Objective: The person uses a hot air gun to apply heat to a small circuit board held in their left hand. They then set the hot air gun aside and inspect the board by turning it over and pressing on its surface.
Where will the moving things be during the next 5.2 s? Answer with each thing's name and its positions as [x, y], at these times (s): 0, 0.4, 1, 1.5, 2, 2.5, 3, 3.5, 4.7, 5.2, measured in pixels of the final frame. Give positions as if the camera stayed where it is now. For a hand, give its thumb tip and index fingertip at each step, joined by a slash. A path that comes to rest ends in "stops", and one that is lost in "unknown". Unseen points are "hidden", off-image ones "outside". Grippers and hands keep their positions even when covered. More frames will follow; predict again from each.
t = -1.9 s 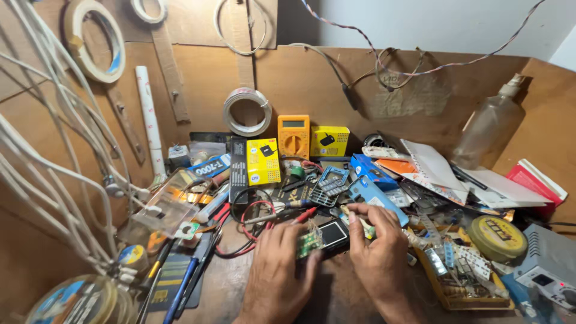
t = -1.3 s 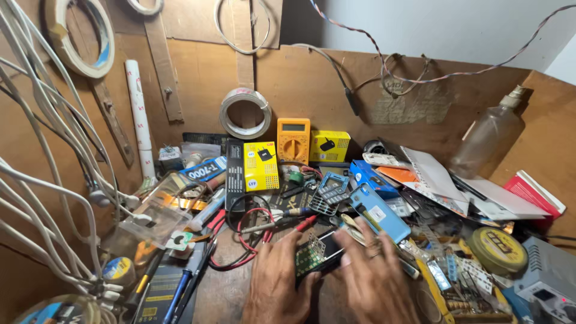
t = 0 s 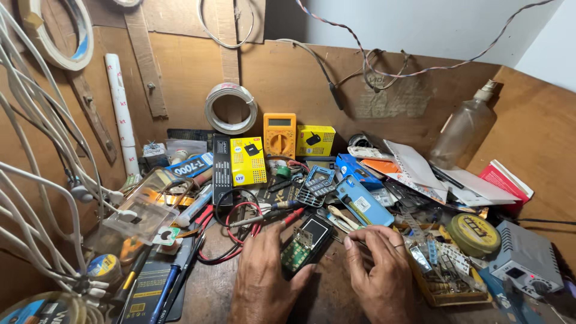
opened black phone with circuit board and white keypad film: [307, 244] [319, 252] [318, 254] [331, 254] [305, 257] [292, 245] stops
left hand: [308, 269]/[283, 216] [299, 270]/[292, 241] [258, 259]/[263, 237] [266, 271]/[268, 235] [292, 280]/[287, 216] [288, 271]/[268, 213] [288, 269]/[271, 215] [288, 272]/[273, 221] stops
right hand: [348, 243]/[352, 238] [351, 236]/[362, 255] [294, 278]/[339, 241] [335, 282]/[367, 237] [329, 272]/[332, 212] [300, 234]/[308, 213] [306, 231]/[315, 212] [309, 229]/[316, 211] [313, 232]/[328, 211] [317, 231]/[334, 211]

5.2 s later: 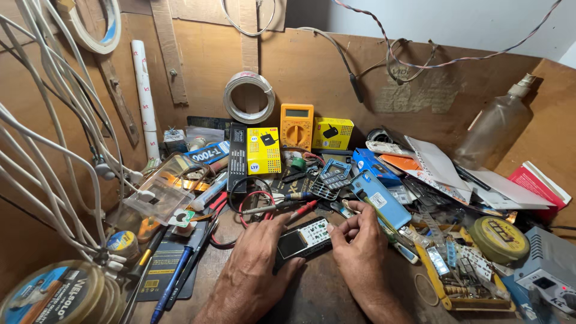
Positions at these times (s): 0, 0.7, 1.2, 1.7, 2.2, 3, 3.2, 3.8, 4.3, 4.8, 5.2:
left hand: [299, 263]/[288, 213] [312, 267]/[310, 235] [299, 265]/[306, 230] [299, 265]/[308, 233] [302, 264]/[308, 229] [299, 265]/[309, 229] [302, 266]/[311, 229] [297, 266]/[307, 232] [289, 261]/[308, 231] [293, 248]/[302, 210] [296, 249]/[292, 200]
right hand: [330, 226]/[349, 207] [337, 222]/[348, 205] [318, 254]/[315, 223] [324, 253]/[324, 219] [324, 252]/[327, 217] [331, 254]/[333, 215] [333, 253]/[335, 217] [334, 251]/[328, 220] [326, 249]/[327, 214] [322, 254]/[322, 217] [322, 258]/[316, 228]

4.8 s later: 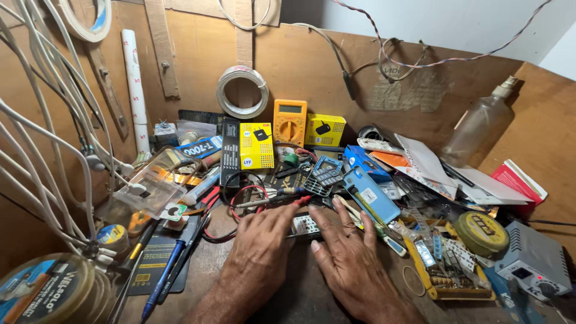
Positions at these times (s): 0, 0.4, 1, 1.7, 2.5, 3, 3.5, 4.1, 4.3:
left hand: [286, 241]/[296, 204] [290, 242]/[286, 194] [290, 243]/[284, 196] [290, 244]/[282, 197] [288, 245]/[284, 199] [289, 244]/[283, 198] [293, 249]/[282, 197] stops
right hand: [314, 247]/[315, 211] [315, 251]/[309, 222] [318, 244]/[312, 215] [319, 253]/[312, 226] [316, 258]/[320, 215] [321, 254]/[324, 215] [326, 251]/[325, 218] [314, 248]/[318, 210] [319, 247]/[324, 209]

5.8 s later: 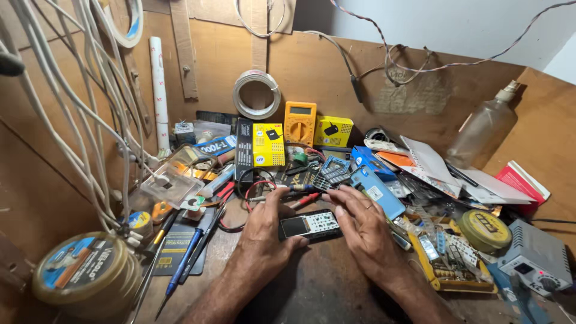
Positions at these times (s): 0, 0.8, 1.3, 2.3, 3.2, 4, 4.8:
right hand: [336, 211]/[330, 193] [316, 214]/[321, 210] [330, 231]/[331, 206] [321, 245]/[313, 215] [327, 242]/[319, 220] [339, 232]/[334, 218] [327, 238]/[326, 210]

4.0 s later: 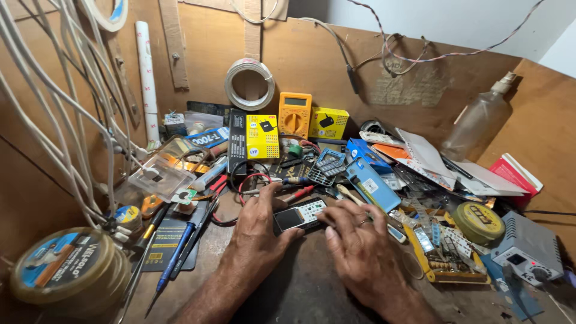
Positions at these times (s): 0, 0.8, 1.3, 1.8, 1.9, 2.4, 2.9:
opened black phone with circuit board and white keypad film: [300, 216] [300, 218] [299, 217] [299, 216] [299, 216] [307, 221] [314, 224]
left hand: [298, 234]/[277, 185] [298, 235]/[279, 187] [298, 233]/[277, 187] [297, 233]/[277, 186] [297, 233]/[278, 187] [299, 241]/[289, 185] [293, 233]/[290, 183]
right hand: [333, 227]/[328, 213] [321, 233]/[320, 204] [333, 231]/[327, 209] [335, 227]/[329, 214] [336, 227]/[332, 214] [346, 217]/[351, 205] [320, 240]/[327, 204]

